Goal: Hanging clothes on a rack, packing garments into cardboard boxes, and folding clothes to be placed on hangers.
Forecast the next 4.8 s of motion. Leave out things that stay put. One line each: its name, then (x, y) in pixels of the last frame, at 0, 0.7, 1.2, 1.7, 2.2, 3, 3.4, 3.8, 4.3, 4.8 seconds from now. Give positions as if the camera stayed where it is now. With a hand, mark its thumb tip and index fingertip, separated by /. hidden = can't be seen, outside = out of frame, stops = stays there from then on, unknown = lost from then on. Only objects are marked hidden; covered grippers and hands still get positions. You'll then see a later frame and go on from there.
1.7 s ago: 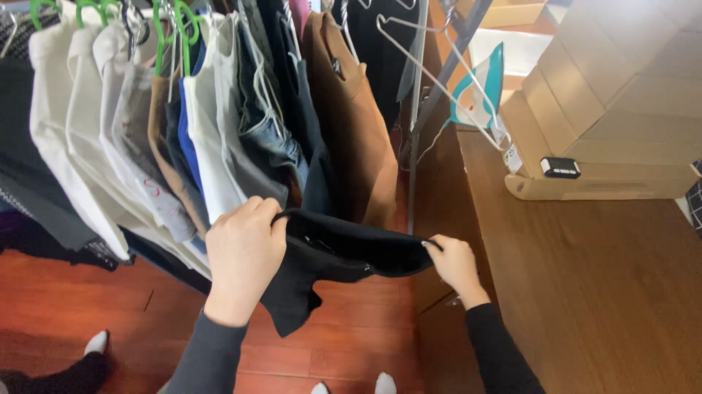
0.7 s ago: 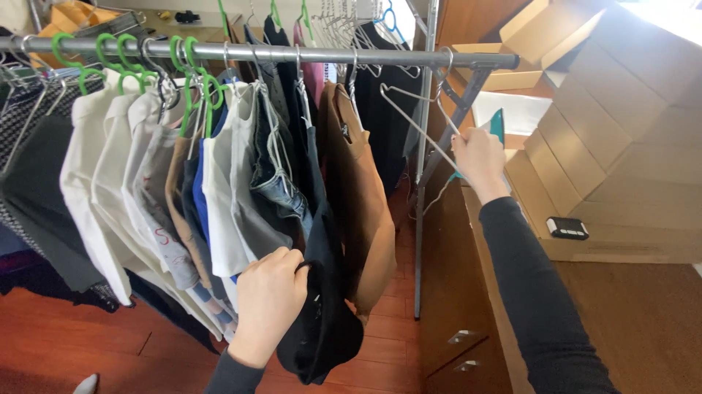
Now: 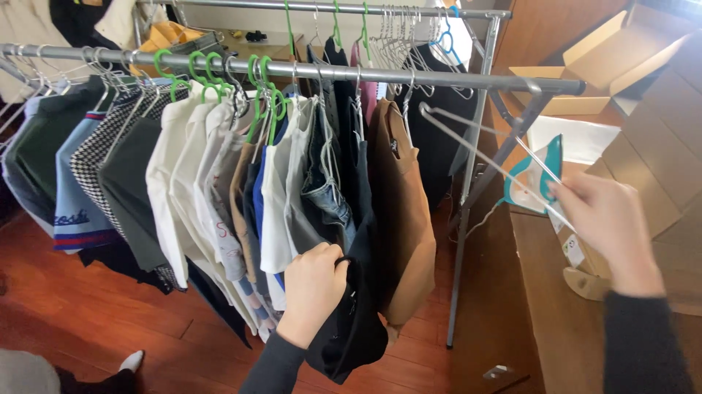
black sleeveless top: (349, 323) (346, 325) (337, 339) (326, 359) (348, 355) (342, 342) (329, 341) (328, 340) (335, 318) (332, 326)
silver wire hanger: (510, 159) (552, 293) (528, 310) (483, 309) (404, 314) (392, 294) (371, 248) (364, 243) (362, 240) (359, 239)
left hand: (341, 261)/(330, 274) (331, 254)/(327, 263) (319, 260)/(311, 274) (334, 271)/(322, 285) (379, 292)/(372, 300) (386, 299)/(364, 297) (352, 259)/(332, 269) (355, 255)/(333, 271) (349, 249)/(323, 263) (344, 250)/(338, 246)
right hand: (556, 185)/(566, 209) (647, 331)/(607, 315) (620, 339)/(591, 332) (571, 337)/(548, 332) (470, 336)/(461, 339) (450, 308)/(442, 316) (409, 322)/(403, 317) (380, 292)/(385, 280) (383, 292)/(387, 297) (379, 285)/(378, 273)

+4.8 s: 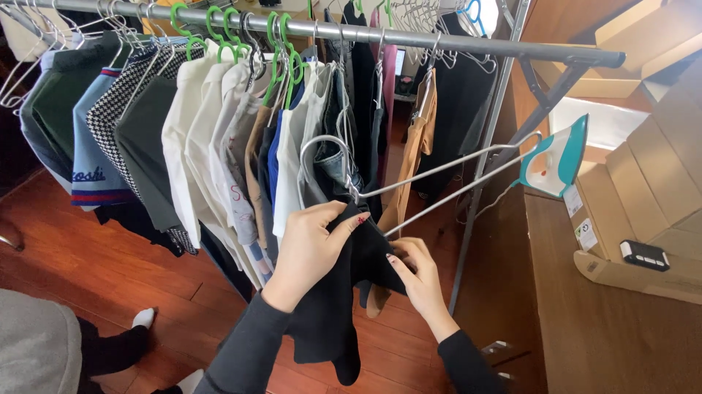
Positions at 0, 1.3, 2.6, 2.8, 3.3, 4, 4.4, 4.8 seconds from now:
black sleeveless top: (342, 290) (325, 273) (343, 303) (344, 300) (369, 302) (393, 321) (403, 320) (409, 308)
silver wire hanger: (375, 206) (335, 182) (322, 258) (321, 254) (345, 263) (390, 285) (400, 279) (405, 268)
left hand: (360, 215)/(353, 212) (323, 196)/(320, 201) (299, 264)/(302, 250) (298, 262)/(304, 246) (326, 271)/(332, 256) (375, 298)/(383, 275) (390, 293)/(391, 275) (389, 281)/(392, 263)
right hand: (390, 255)/(390, 244) (384, 273)/(383, 269) (489, 245)/(482, 241) (494, 243)/(488, 239) (497, 233)/(491, 230) (480, 252)/(477, 248) (457, 266)/(457, 262) (472, 262)/(474, 261)

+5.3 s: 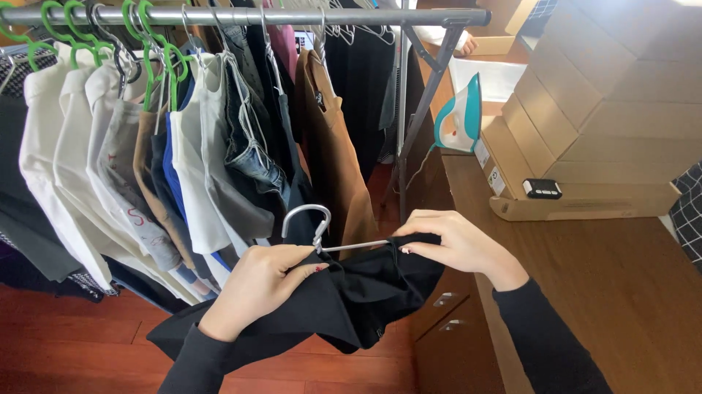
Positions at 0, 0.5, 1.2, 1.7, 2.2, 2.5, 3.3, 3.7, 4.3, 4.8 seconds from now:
black sleeveless top: (335, 301) (350, 269) (366, 237) (363, 225) (372, 218) (355, 222) (322, 251) (322, 254) (326, 259) (334, 271)
silver wire hanger: (327, 250) (350, 228) (418, 180) (432, 152) (449, 144) (426, 155) (371, 169) (370, 185) (392, 201) (400, 204)
left hand: (322, 265)/(291, 277) (284, 233)/(259, 252) (238, 222)/(230, 221) (207, 201)/(171, 239) (201, 229)/(167, 269) (214, 231)/(211, 205) (161, 199)/(158, 239) (166, 204)/(158, 248) (174, 228)/(190, 260) (178, 242)/(191, 283)
right hand: (405, 246)/(396, 243) (437, 223)/(439, 228) (498, 195)/(497, 200) (507, 177)/(509, 179) (524, 166)/(525, 167) (497, 175)/(498, 176) (451, 215)/(441, 196) (414, 211)/(407, 214) (402, 208)/(419, 227) (410, 209)/(425, 229)

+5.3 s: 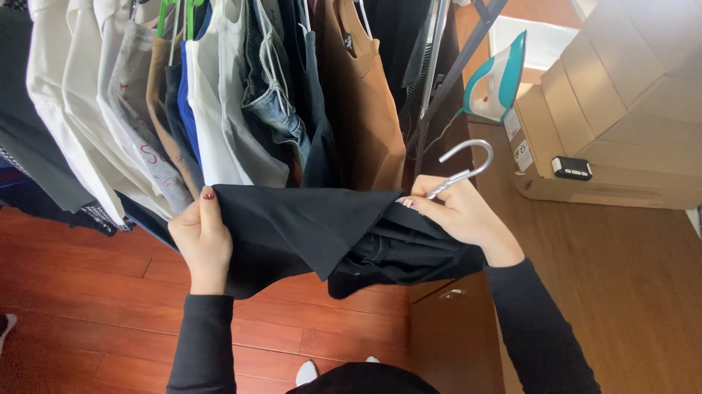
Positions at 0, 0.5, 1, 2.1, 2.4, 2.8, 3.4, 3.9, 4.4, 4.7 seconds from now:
black sleeveless top: (340, 239) (347, 237) (361, 244) (384, 242) (376, 238) (352, 235) (356, 248) (354, 250) (354, 232) (349, 226)
silver wire hanger: (430, 197) (438, 194) (430, 196) (422, 194) (412, 190) (379, 164) (383, 205) (375, 204) (356, 185) (347, 171)
left hand: (203, 190)/(219, 230) (212, 197)/(232, 224) (237, 214)/(251, 236) (305, 213)/(305, 220) (281, 216)/(281, 227) (254, 210)/(257, 222) (262, 223)/(273, 228) (255, 229)/(245, 247) (231, 236)/(222, 242) (229, 227)/(209, 238)
right hand: (408, 196)/(420, 211) (422, 188)/(433, 209) (422, 191)/(431, 210) (411, 189)/(424, 208) (413, 193)/(410, 186) (403, 240)/(398, 214) (435, 207)/(438, 220) (451, 236)/(455, 199) (488, 220)/(480, 212) (495, 209)/(507, 233)

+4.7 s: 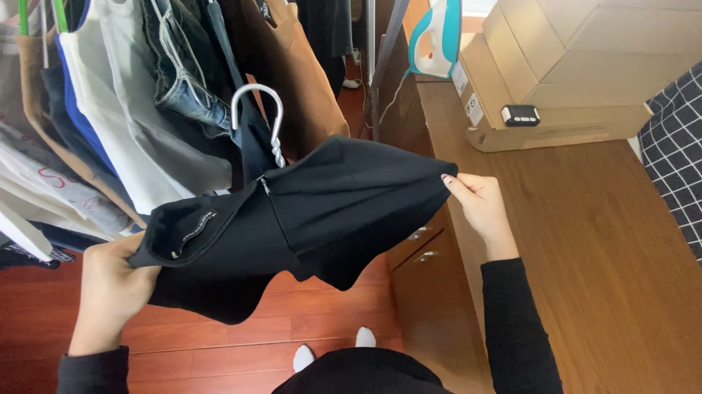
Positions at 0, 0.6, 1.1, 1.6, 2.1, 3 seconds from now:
black sleeveless top: (294, 224) (307, 217) (307, 214) (315, 218) (333, 242) (357, 233)
silver wire hanger: (281, 164) (279, 154) (281, 163) (334, 175) (367, 200) (434, 184)
left hand: (156, 252)/(130, 271) (174, 248)/(144, 267) (185, 246)/(181, 271) (230, 249)/(226, 259) (261, 252)/(257, 254) (254, 235)/(224, 258)
right hand: (446, 177)/(461, 200) (474, 164)/(453, 153) (441, 170)/(424, 154) (372, 152)/(389, 106) (386, 141)/(396, 182) (488, 120)/(479, 175)

